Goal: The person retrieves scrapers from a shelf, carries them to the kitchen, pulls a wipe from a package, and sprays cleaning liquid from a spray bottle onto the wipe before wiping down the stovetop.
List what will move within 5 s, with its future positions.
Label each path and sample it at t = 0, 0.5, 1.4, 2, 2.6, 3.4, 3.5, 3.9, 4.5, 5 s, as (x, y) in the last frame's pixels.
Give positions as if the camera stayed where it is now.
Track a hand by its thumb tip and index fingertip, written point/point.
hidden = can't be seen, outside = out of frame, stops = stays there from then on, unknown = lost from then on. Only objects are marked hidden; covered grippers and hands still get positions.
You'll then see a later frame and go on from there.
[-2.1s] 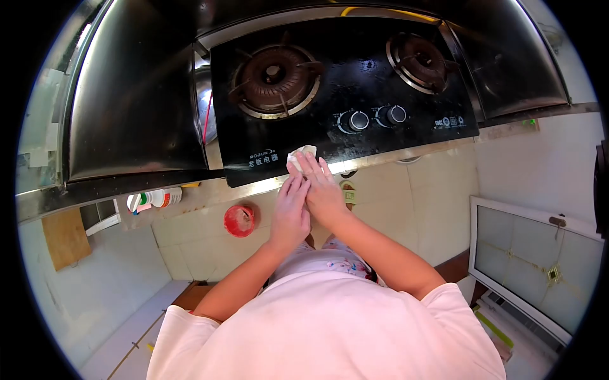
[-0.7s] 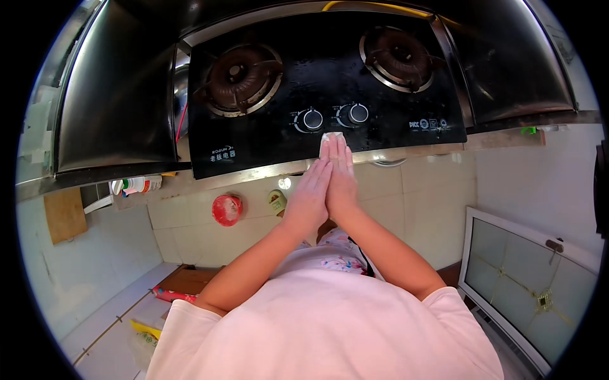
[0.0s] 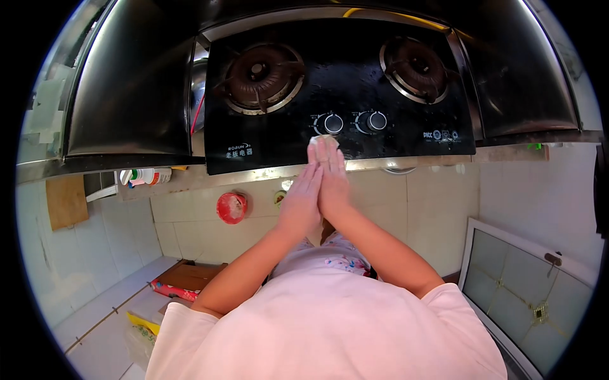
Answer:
white wipe: (323, 144) (327, 145) (307, 134) (309, 133) (310, 143) stops
white spray bottle with green nozzle and red label: (147, 176) (147, 176) (147, 176) (147, 176) (147, 176) (146, 174) (146, 182) (194, 208) (299, 189) (299, 184)
left hand: (315, 198)/(319, 168) (320, 200)/(325, 169) (301, 185)/(307, 155) (307, 187)/(310, 156) (178, 217)/(169, 200) (146, 177)/(139, 167) (144, 183)/(135, 174) (192, 215)/(179, 203) (301, 184)/(288, 187) (293, 179)/(288, 183)
right hand: (315, 172)/(316, 143) (319, 173)/(319, 144) (303, 159)/(301, 133) (305, 164)/(301, 137) (189, 201)/(183, 193) (135, 185)/(137, 159) (137, 192)/(135, 164) (174, 217)/(184, 183) (284, 196)/(308, 159) (284, 187)/(303, 161)

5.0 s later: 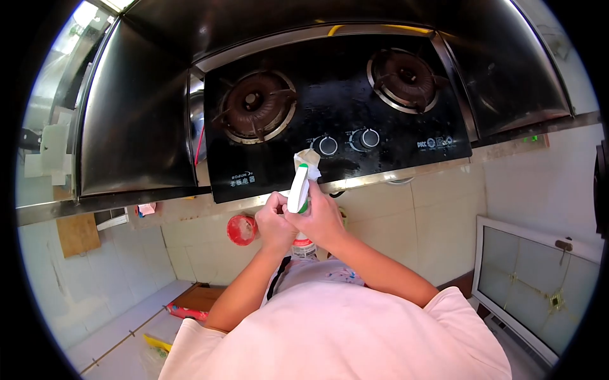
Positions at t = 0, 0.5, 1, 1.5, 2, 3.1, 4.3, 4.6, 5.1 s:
white spray bottle with green nozzle and red label: (301, 207) (338, 211) (374, 210) (351, 180) (367, 180) (454, 168) (342, 133) (416, 170) (461, 191)
left hand: (294, 204)/(289, 207) (342, 212)/(328, 210) (378, 208)/(368, 208) (345, 170)/(341, 178) (360, 172)/(355, 177) (457, 161)/(451, 167) (339, 122)/(324, 130) (417, 164)/(407, 163) (467, 188)/(460, 186)
right hand: (286, 212)/(301, 186) (327, 217)/(345, 193) (368, 213)/(387, 187) (341, 177)/(353, 155) (359, 178)/(373, 152) (461, 167)/(462, 149) (330, 126)/(334, 105) (410, 162)/(418, 146) (467, 183)/(469, 177)

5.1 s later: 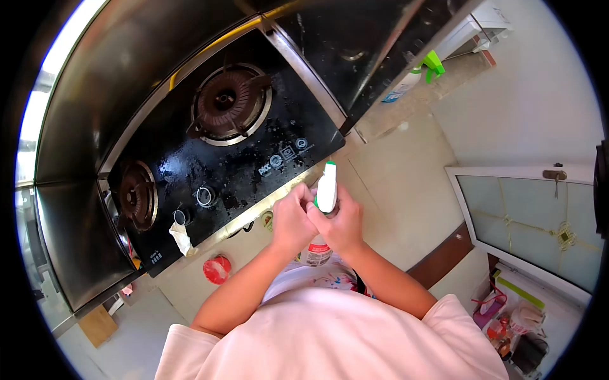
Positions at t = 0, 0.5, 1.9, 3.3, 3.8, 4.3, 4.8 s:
white spray bottle with green nozzle and red label: (324, 207) (318, 189) (131, 309) (129, 294) stops
left hand: (323, 206)/(308, 208) (308, 185)/(300, 191) (131, 314)/(131, 315) (117, 378)/outside outside outside (183, 299)/(183, 296)
right hand: (308, 206)/(322, 189) (304, 189)/(313, 167) (129, 321)/(117, 306) (121, 350)/(106, 331) (160, 378)/(133, 358) (180, 365)/(154, 345) (178, 262)/(171, 248)

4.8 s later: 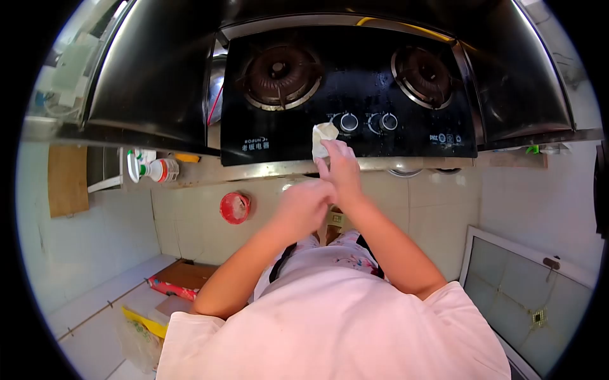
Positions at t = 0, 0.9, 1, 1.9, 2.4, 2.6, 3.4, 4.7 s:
white wipe: (323, 139) (317, 119) (315, 122) (300, 116) (291, 119) (276, 122) (296, 126) (350, 148)
left hand: (322, 201)/(331, 197) (287, 152)/(292, 150) (288, 150)/(293, 147) (281, 144)/(288, 138) (268, 148)/(274, 143) (262, 148)/(267, 144) (265, 148)/(270, 146) (339, 167)/(348, 157)
right hand: (318, 161)/(323, 142) (313, 134)/(313, 114) (310, 139)/(309, 117) (297, 133)/(290, 113) (287, 136)/(282, 115) (274, 139)/(268, 120) (287, 143)/(282, 125) (341, 162)/(341, 143)

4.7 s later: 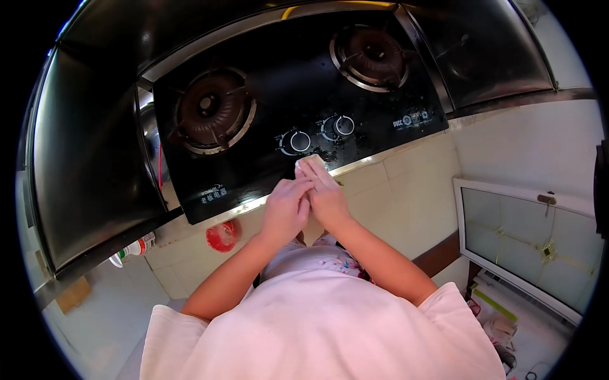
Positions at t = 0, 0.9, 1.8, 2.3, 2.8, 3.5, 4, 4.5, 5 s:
white wipe: (310, 164) (342, 146) (319, 134) (319, 136) (312, 152) (279, 140) (294, 160) (253, 177) (317, 152)
left hand: (304, 198)/(310, 184) (356, 187)/(357, 158) (329, 189)/(328, 157) (336, 185)/(331, 155) (329, 200)/(328, 172) (273, 193)/(276, 161) (301, 202)/(303, 185) (267, 217)/(267, 202) (331, 193)/(332, 174)
right hand: (305, 187)/(298, 167) (342, 168)/(335, 147) (321, 160)/(311, 138) (323, 165)/(311, 143) (317, 179)/(302, 157) (270, 175)/(270, 143) (295, 196)/(289, 166) (265, 210)/(248, 190) (320, 183)/(308, 161)

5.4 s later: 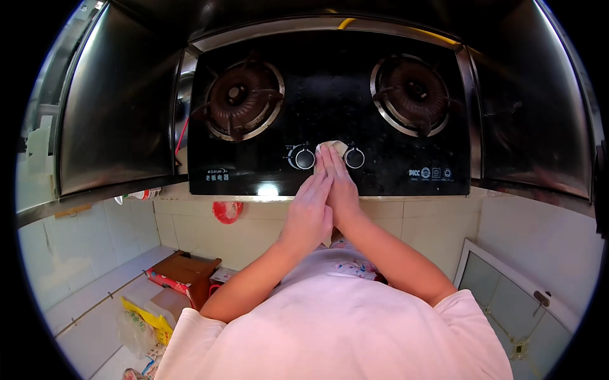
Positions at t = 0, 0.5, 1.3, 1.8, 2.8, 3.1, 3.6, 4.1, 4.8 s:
white wipe: (332, 150) (322, 147) (315, 132) (281, 140) (271, 134) (268, 136) (256, 143) (279, 135) (301, 142)
left hand: (322, 204)/(331, 177) (285, 165)/(299, 147) (284, 140)/(295, 131) (259, 163)/(269, 152) (254, 177)/(253, 149) (255, 182)/(254, 154) (241, 188)/(240, 160) (248, 177)/(257, 149) (268, 157)/(280, 135)
right hand: (320, 178)/(318, 151) (328, 157)/(323, 143) (322, 140)/(317, 130) (288, 138)/(287, 133) (273, 158)/(270, 143) (269, 160)/(269, 134) (252, 170)/(251, 144) (270, 161)/(278, 138) (315, 141)/(313, 136)

